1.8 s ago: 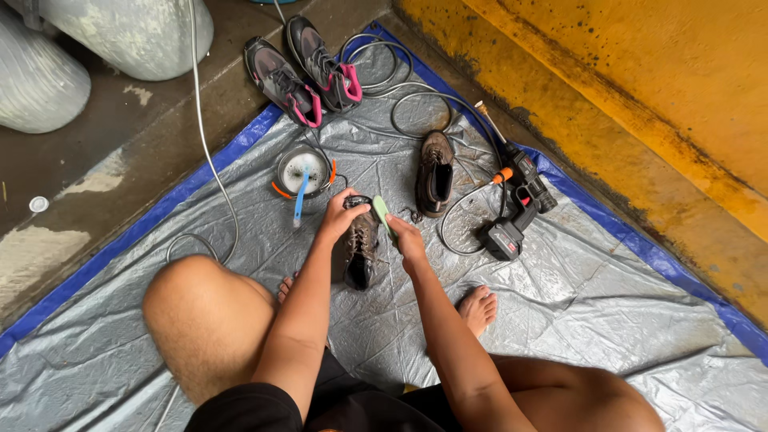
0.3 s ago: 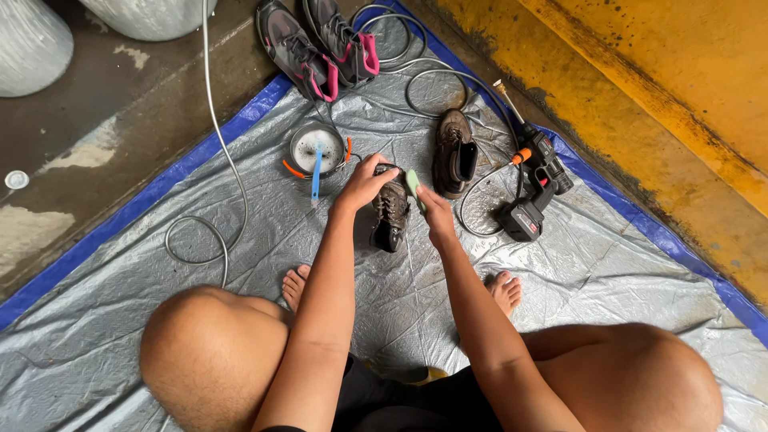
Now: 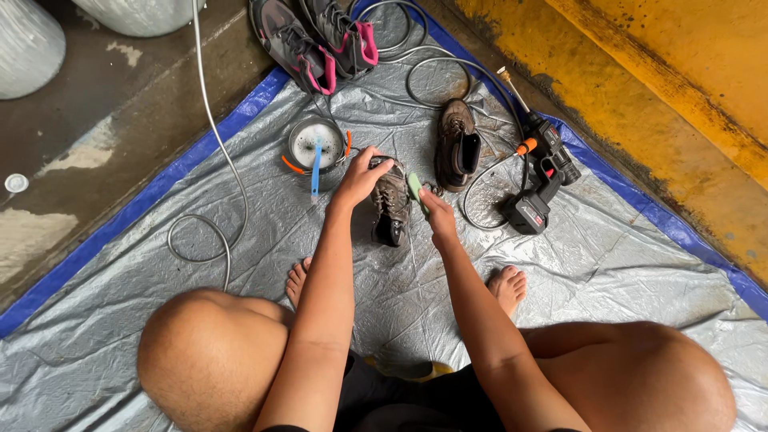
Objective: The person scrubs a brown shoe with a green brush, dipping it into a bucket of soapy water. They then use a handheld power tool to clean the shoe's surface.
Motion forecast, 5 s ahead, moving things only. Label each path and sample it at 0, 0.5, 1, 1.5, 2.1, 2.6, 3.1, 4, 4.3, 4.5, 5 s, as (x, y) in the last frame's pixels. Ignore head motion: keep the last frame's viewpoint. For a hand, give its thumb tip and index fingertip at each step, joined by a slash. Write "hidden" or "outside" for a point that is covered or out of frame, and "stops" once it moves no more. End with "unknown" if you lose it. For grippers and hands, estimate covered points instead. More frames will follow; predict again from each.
brown lace-up shoe: (390, 203) (387, 205) (387, 206) (394, 207) (393, 205) (399, 206) (401, 206) (415, 194) (408, 195) stops
green scrub brush: (416, 188) (413, 191) (413, 184) (411, 178) (414, 180) (415, 163) (420, 163) (438, 168) (437, 166) (421, 168) (425, 176)
left hand: (393, 164)/(384, 160) (391, 168)/(384, 164) (378, 158)/(388, 162) (385, 160)/(398, 161) (387, 162)/(399, 161) (403, 161)/(409, 157) (401, 163)/(407, 156) (411, 166)/(416, 151) (411, 180)/(415, 153) (409, 182)/(410, 158) (411, 193)/(413, 158)
right hand: (418, 190)/(420, 186) (417, 193)/(415, 192) (413, 183)/(416, 176) (412, 181)/(421, 169) (418, 181)/(429, 172) (419, 165)/(431, 161) (425, 163)/(442, 154) (440, 169)/(441, 174) (438, 165)/(441, 169) (424, 169)/(430, 168) (429, 175)/(443, 165)

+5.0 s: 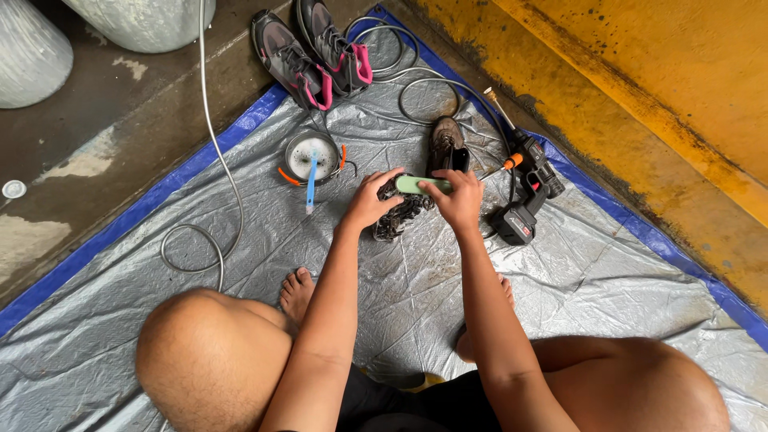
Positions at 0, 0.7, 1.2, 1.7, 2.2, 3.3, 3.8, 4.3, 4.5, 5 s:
green scrub brush: (415, 185) (400, 193) (416, 181) (419, 179) (423, 177) (422, 185) (417, 188) (407, 190) (383, 208) (376, 210)
left hand: (402, 202)/(404, 168) (404, 205)/(406, 169) (401, 203)/(402, 169) (398, 203)/(398, 169) (398, 201)/(398, 169) (391, 203)/(401, 172) (390, 203)/(400, 172) (387, 172)/(405, 172) stops
right hand: (420, 183)/(432, 175) (403, 193)/(422, 190) (420, 181)/(438, 181) (422, 181)/(442, 180) (427, 177)/(447, 177) (421, 185)/(438, 190) (424, 188)/(431, 204) (410, 191)/(432, 186) (384, 207)/(407, 201) (376, 210)/(400, 201)

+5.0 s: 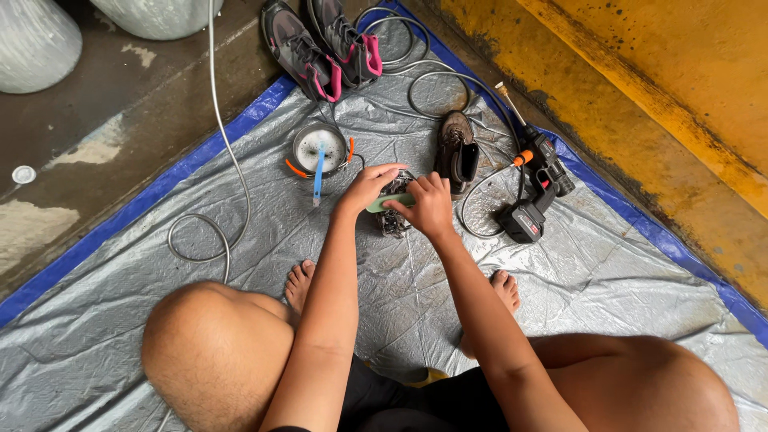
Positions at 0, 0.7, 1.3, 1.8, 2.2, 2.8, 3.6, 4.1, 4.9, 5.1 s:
green scrub brush: (385, 203) (405, 194) (398, 204) (408, 192) (425, 193) (405, 203) (424, 188) (426, 192) (423, 192) (428, 186)
right hand: (386, 203)/(410, 195) (405, 193)/(431, 188) (398, 205)/(421, 199) (414, 195)/(434, 187) (427, 196)/(450, 192) (408, 204)/(428, 200) (427, 189)/(450, 189) (430, 190)/(449, 193) (427, 193)/(443, 199) (434, 186)/(449, 193)

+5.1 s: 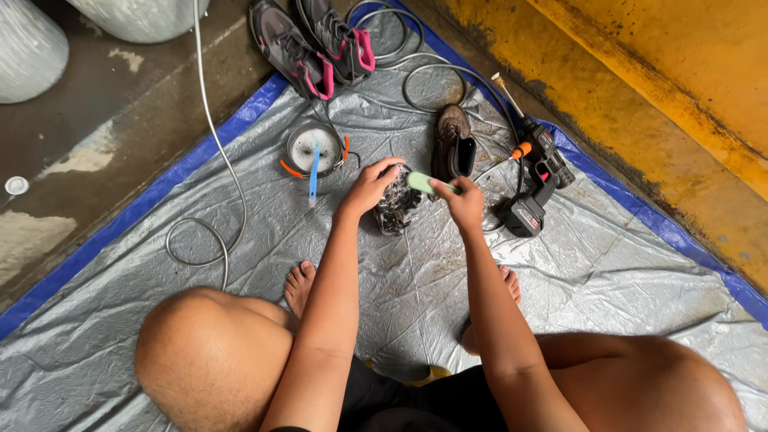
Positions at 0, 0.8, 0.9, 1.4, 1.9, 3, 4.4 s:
brown lace-up shoe: (395, 202) (395, 204) (392, 208) (387, 219) stops
green scrub brush: (425, 184) (413, 186) (412, 185) (394, 207) (385, 221) (393, 213) (404, 197)
left hand: (398, 169)/(406, 161) (396, 170)/(407, 162) (392, 169)/(404, 161) (388, 177)/(386, 163) (390, 185)/(385, 162) (388, 190)/(379, 161) (381, 189)/(375, 159)
right hand: (431, 183)/(447, 190) (419, 187)/(437, 190) (417, 187)/(435, 190) (397, 209)/(413, 198) (388, 218)/(401, 211) (392, 213)/(416, 202) (405, 198)/(428, 193)

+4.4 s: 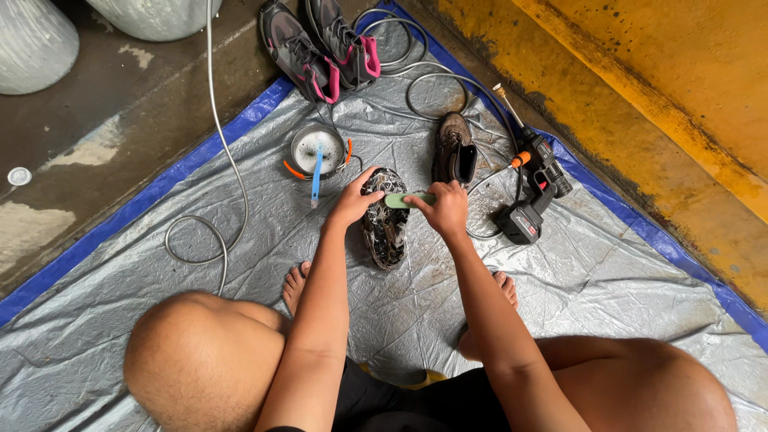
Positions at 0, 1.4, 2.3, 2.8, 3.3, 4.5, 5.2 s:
green scrub brush: (404, 200) (398, 209) (407, 214) (408, 206) (406, 206) (393, 223) (401, 201)
right hand: (405, 201)/(428, 197) (399, 213)/(420, 208) (406, 216)/(426, 211) (408, 207)/(426, 205) (408, 209)/(427, 207) (394, 226)/(414, 219) (402, 204)/(423, 205)

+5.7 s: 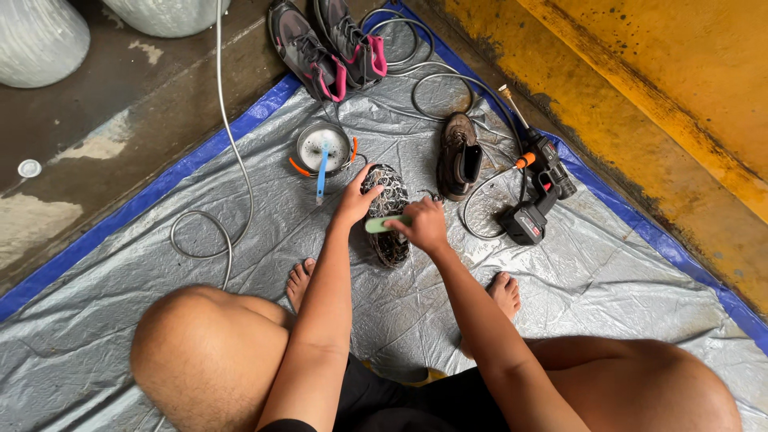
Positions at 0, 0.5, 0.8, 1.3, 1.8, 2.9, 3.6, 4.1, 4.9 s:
green scrub brush: (384, 224) (398, 220) (407, 218) (410, 219) (409, 216) (403, 188) (391, 202) (391, 193) (398, 184)
left hand: (381, 185)/(374, 160) (383, 185)/(374, 161) (383, 185)/(374, 160) (382, 183)/(372, 159) (384, 184)/(373, 160) (381, 183)/(383, 163) (379, 177)/(385, 165) (373, 174)/(383, 165) (393, 200)/(391, 165)
right hand: (383, 223)/(404, 222) (398, 221)/(419, 220) (408, 219)/(427, 214) (411, 220)/(430, 219) (409, 216)/(429, 216) (405, 191)/(423, 195) (396, 203)/(415, 203) (396, 197)/(416, 195) (403, 187)/(418, 188)

